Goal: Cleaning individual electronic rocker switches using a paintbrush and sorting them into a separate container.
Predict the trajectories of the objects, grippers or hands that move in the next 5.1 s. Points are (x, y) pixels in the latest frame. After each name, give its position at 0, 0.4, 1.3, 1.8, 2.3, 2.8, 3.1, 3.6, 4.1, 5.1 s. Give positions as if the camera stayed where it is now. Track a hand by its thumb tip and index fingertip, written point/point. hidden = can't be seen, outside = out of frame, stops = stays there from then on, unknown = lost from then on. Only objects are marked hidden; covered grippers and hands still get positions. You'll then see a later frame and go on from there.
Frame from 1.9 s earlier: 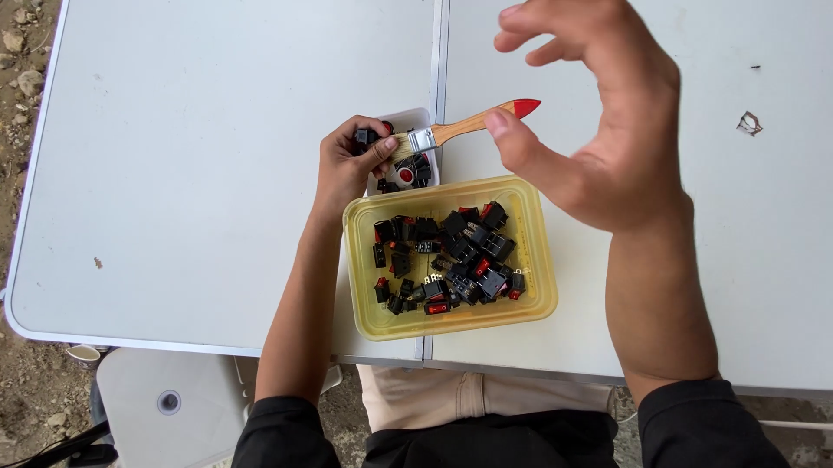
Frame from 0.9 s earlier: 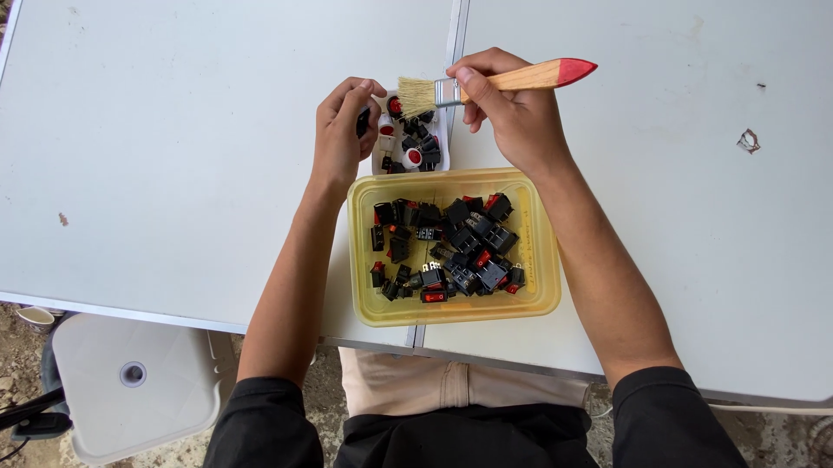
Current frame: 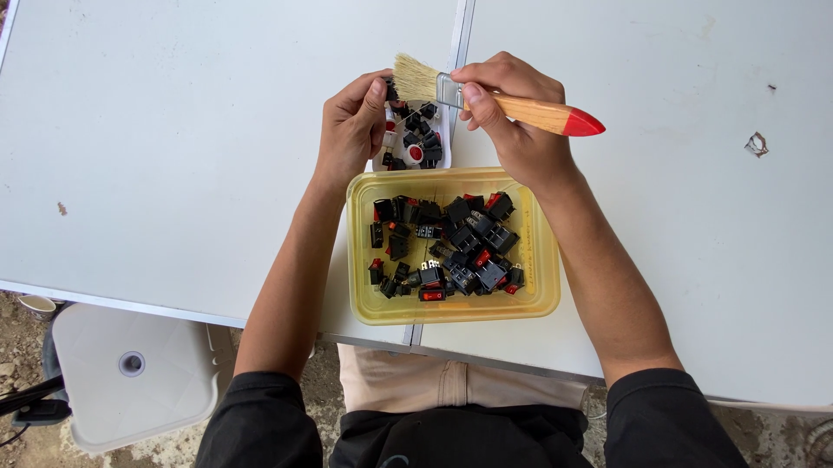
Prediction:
wooden paintbrush with red tip: (497, 104) (503, 98) (483, 121) (471, 128) (472, 123) (486, 111) (494, 120) (488, 120) (484, 122) (478, 115)
left hand: (378, 83)/(399, 74) (377, 81)/(401, 105) (382, 83)/(403, 102) (385, 89)/(399, 75) (386, 90)/(400, 65) (389, 95)/(401, 76) (397, 97)/(399, 73) (393, 94)/(387, 91) (382, 102)/(384, 83) (379, 96)/(383, 82)
right hand: (471, 87)/(453, 82) (474, 82)/(456, 79) (455, 107)/(443, 101) (447, 113)/(437, 108) (452, 108)/(442, 109) (461, 94)/(450, 89) (463, 101)/(450, 99) (460, 101)/(447, 96) (455, 106)/(443, 99) (445, 114)/(449, 96)

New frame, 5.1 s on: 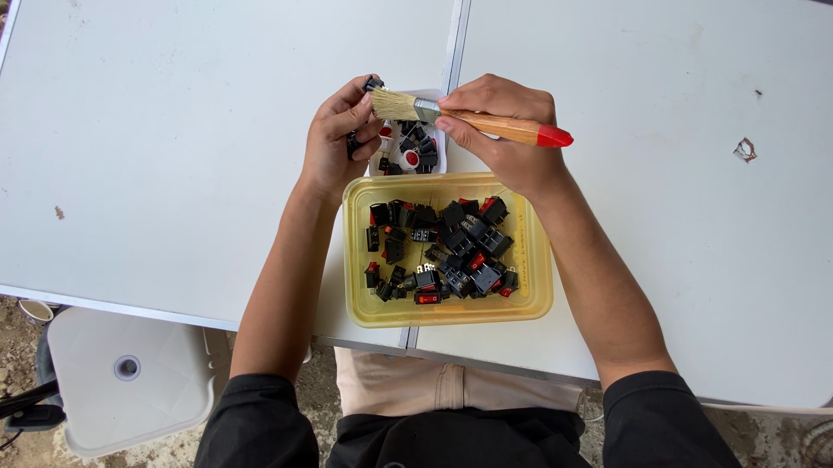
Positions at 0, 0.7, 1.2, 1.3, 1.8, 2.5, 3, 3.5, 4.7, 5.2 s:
wooden paintbrush with red tip: (471, 121) (490, 110) (481, 117) (477, 127) (487, 106) (481, 110) (476, 116) (483, 115) (478, 124) (472, 124)
round black switch: (353, 144) (354, 145) (356, 144) (356, 144) (356, 145) (356, 145) (354, 145) (357, 144) (354, 121) (356, 122)
left hand: (374, 102)/(378, 88) (375, 97)/(379, 98) (377, 96)/(385, 93) (376, 96)/(386, 90) (380, 98)/(378, 108) (380, 100)/(383, 102) (379, 98)/(379, 106) (382, 101)/(394, 88) (396, 102)/(395, 82) (393, 103)/(394, 87)
right hand: (438, 120)/(443, 102) (455, 104)/(456, 93) (447, 110)/(451, 101) (442, 122)/(445, 113) (453, 97)/(455, 88) (453, 97)/(454, 89) (447, 105)/(447, 100) (453, 102)/(452, 100) (452, 107)/(453, 106) (449, 107)/(449, 105)

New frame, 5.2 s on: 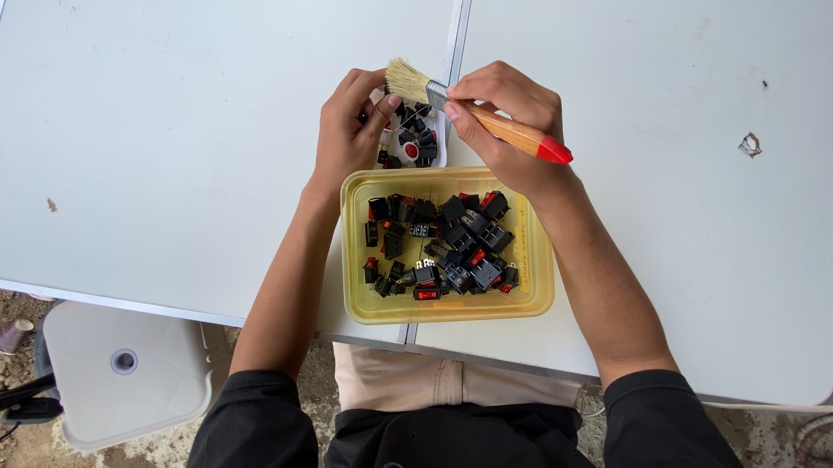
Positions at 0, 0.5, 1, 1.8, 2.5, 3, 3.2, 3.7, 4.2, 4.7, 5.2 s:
left hand: (395, 94)/(397, 77) (397, 95)/(394, 78) (400, 101)/(398, 87) (393, 94)/(393, 78) (393, 95)/(395, 75) (393, 93)/(395, 75) (393, 95)/(396, 73) (389, 94)/(398, 73) (383, 86)/(383, 76) (370, 85)/(390, 65) (387, 91)/(392, 59)
right hand: (453, 99)/(454, 96) (456, 96)/(456, 95) (448, 107)/(446, 104) (441, 117)/(441, 119) (452, 112)/(451, 117) (453, 108)/(452, 113) stops

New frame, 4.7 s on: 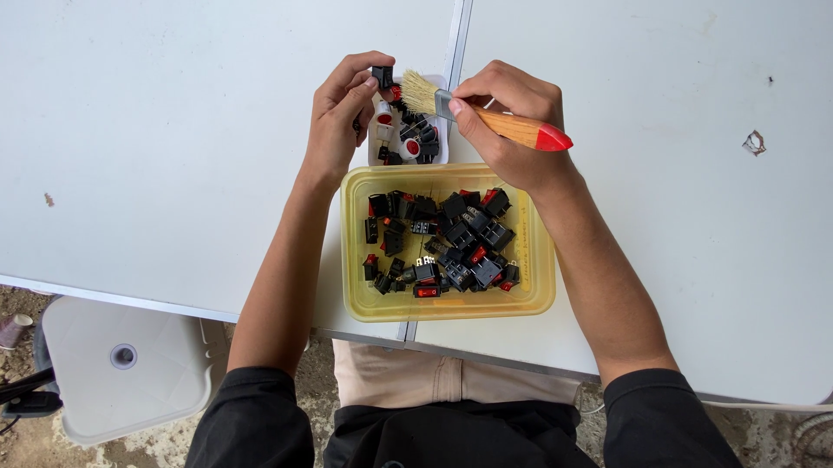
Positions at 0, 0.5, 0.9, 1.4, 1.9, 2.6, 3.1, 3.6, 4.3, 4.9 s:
left hand: (372, 80)/(392, 59) (388, 85)/(394, 53) (395, 94)/(403, 62) (395, 99)/(399, 54) (403, 100)/(397, 71) (397, 97)/(399, 60) (374, 77)/(400, 59) (375, 77)/(389, 67) (379, 81)/(380, 82) (372, 80)/(379, 74)
right hand: (455, 99)/(455, 103) (456, 100)/(455, 103) (455, 101)/(454, 102) (463, 91)/(460, 93) (459, 107)/(460, 118) (465, 95)/(463, 97) (470, 94)/(468, 96) (468, 85)/(466, 91) (469, 87)/(465, 95) (458, 97)/(456, 104)

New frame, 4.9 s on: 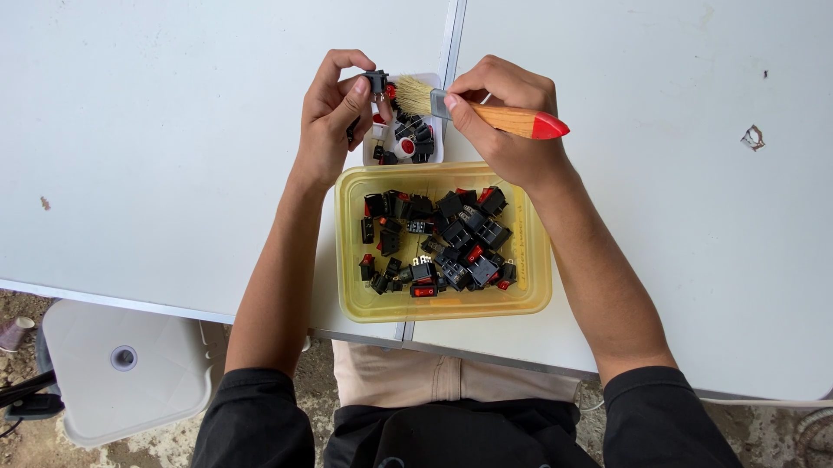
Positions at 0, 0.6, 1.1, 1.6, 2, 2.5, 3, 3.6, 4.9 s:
wooden paintbrush with red tip: (480, 112) (494, 115) (496, 108) (508, 92) (498, 123) (497, 127) (491, 119) stops
black rectangular rocker switch: (376, 82) (373, 81) (379, 75) (396, 82) (392, 79) (390, 80) (387, 79) (375, 71) (389, 89)
round black switch: hidden (354, 125) (350, 118) (346, 110) (342, 104) (341, 104) (339, 104) (337, 104) hidden
left hand: (365, 78)/(372, 73) (364, 79)/(371, 76) (375, 83)/(376, 66) (393, 96)/(396, 68) (390, 92)/(392, 73) (388, 90)/(390, 72) (390, 94)/(389, 70) (368, 79)/(378, 58) (383, 93)/(396, 76)
right hand: (451, 95)/(449, 102) (460, 97)/(460, 98) (466, 86)/(465, 88) (478, 70)/(478, 76) (464, 101)/(462, 104) (464, 103)/(463, 112) (457, 97)/(459, 106) stops

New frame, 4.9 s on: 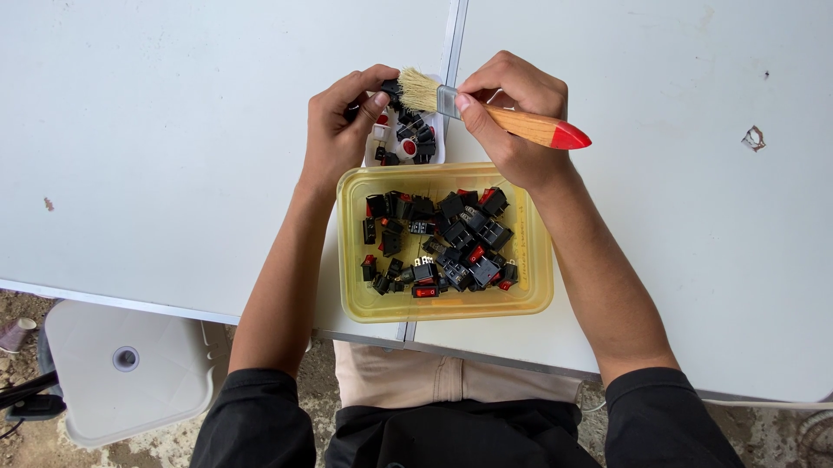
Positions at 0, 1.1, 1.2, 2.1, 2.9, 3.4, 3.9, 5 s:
wooden paintbrush with red tip: (493, 114) (491, 122) (489, 116) (508, 102) (504, 104) stops
round black switch: hidden hidden hidden (362, 119) (330, 127) (328, 128) hidden hidden
small black switch: hidden hidden hidden hidden (347, 102) (345, 83) (360, 76) hidden
left hand: (385, 94)/(397, 77) (388, 95)/(388, 71) (389, 96)/(389, 71) (399, 106)/(408, 84) (339, 87)/(355, 67) (342, 88)/(355, 75) (371, 75)/(374, 65) (358, 188)/(363, 183)
right hand: (462, 93)/(461, 102) (460, 100)/(459, 109) (460, 96)/(458, 104) (480, 76)/(480, 85) (474, 80)/(473, 89) (472, 82)/(471, 93) stops

